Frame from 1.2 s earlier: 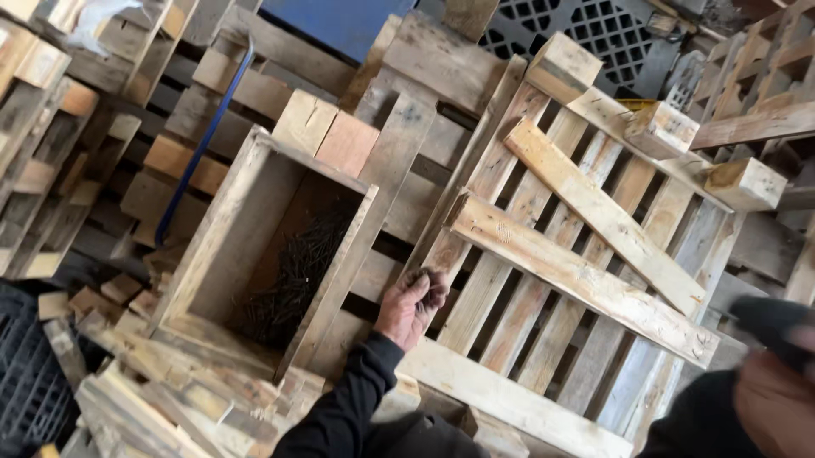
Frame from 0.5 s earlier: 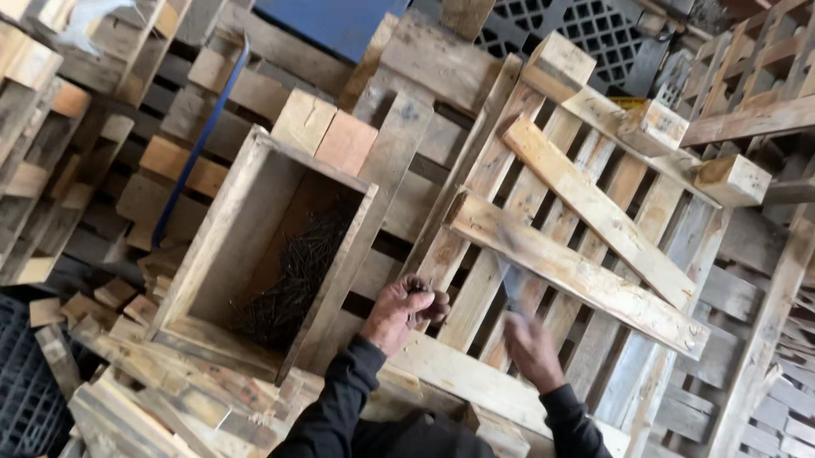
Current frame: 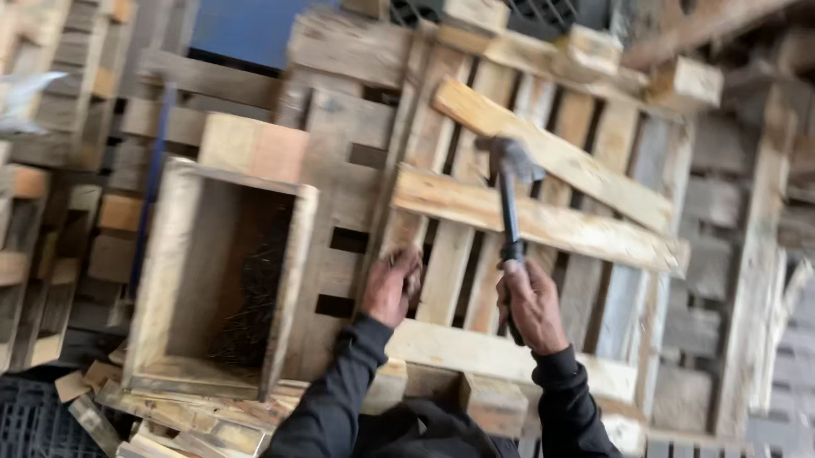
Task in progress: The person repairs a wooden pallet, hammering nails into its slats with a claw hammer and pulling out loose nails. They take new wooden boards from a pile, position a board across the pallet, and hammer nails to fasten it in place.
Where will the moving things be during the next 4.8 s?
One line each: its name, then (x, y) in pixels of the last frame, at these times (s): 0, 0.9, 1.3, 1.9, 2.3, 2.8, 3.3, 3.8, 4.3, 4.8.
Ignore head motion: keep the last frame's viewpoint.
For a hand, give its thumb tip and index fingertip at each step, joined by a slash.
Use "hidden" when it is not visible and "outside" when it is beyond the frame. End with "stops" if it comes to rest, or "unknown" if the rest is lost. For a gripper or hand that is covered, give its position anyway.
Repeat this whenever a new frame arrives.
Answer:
claw hammer with black grip: (511, 223) (627, 302) (601, 297) (766, 360) (650, 284) (597, 282) (596, 297) (614, 306) outside (744, 353)
handful of nails: (409, 272) (542, 227) (524, 174) (535, 174) (525, 167) (516, 220) (514, 218) (518, 224) (494, 172) (481, 176)
left hand: (415, 249)/(416, 257) (568, 224)/(568, 212) (530, 165)/(534, 161) (546, 162)/(542, 143) (536, 162)/(532, 160) (520, 209)/(517, 209) (535, 218)/(529, 209) (542, 227)/(540, 217) (499, 155)/(497, 160) (486, 160)/(488, 158)
right hand: (511, 273)/(502, 282) (622, 349)/(598, 350) (599, 333)/(588, 348) (744, 384)/(698, 391) (642, 337)/(616, 350) (594, 326)/(580, 336) (593, 337)/(576, 342) (603, 344)/(582, 343) (706, 379)/(669, 343) (673, 331)/(648, 326)

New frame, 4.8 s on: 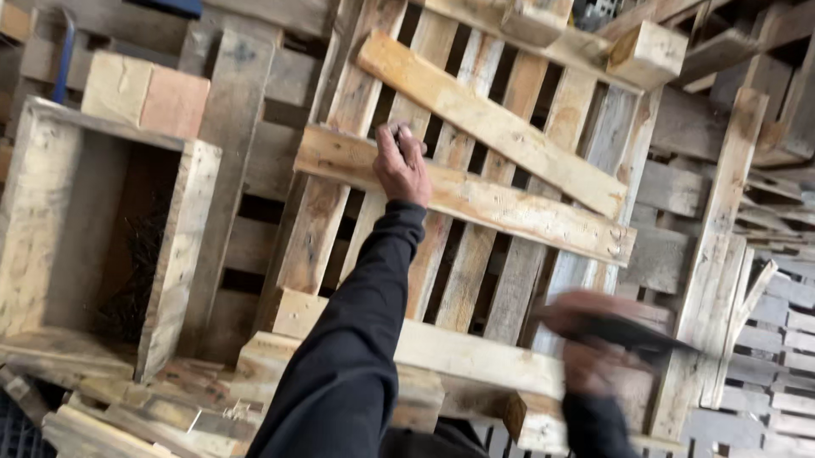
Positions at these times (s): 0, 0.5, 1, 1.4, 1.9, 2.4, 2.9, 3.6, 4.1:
claw hammer with black grip: (662, 346) (545, 277) (472, 297) (454, 316) (460, 303) stops
pale smooth wooden board: (430, 346) (430, 346) (430, 346) (430, 346) (417, 358) (470, 342) (401, 398) (422, 440) (410, 408)
handful of nails: (402, 137) (412, 137) (425, 154) hidden hidden hidden hidden hidden hidden
left hand: (407, 119)/(411, 117) (416, 126)/(420, 118) (428, 137)/(433, 132) (398, 251)/(386, 261) (339, 350)/(331, 318) (357, 305)/(347, 289) (317, 412)/(313, 347) (296, 425)/(304, 399) (312, 376)/(300, 355)
right hand: (595, 319)/(572, 313) (532, 316)/(516, 313) (462, 339)/(457, 351) (480, 354)/(500, 339) (566, 390)/(557, 389) (628, 399)/(594, 380) (560, 456)/(558, 445) outside (573, 455)/(564, 441)

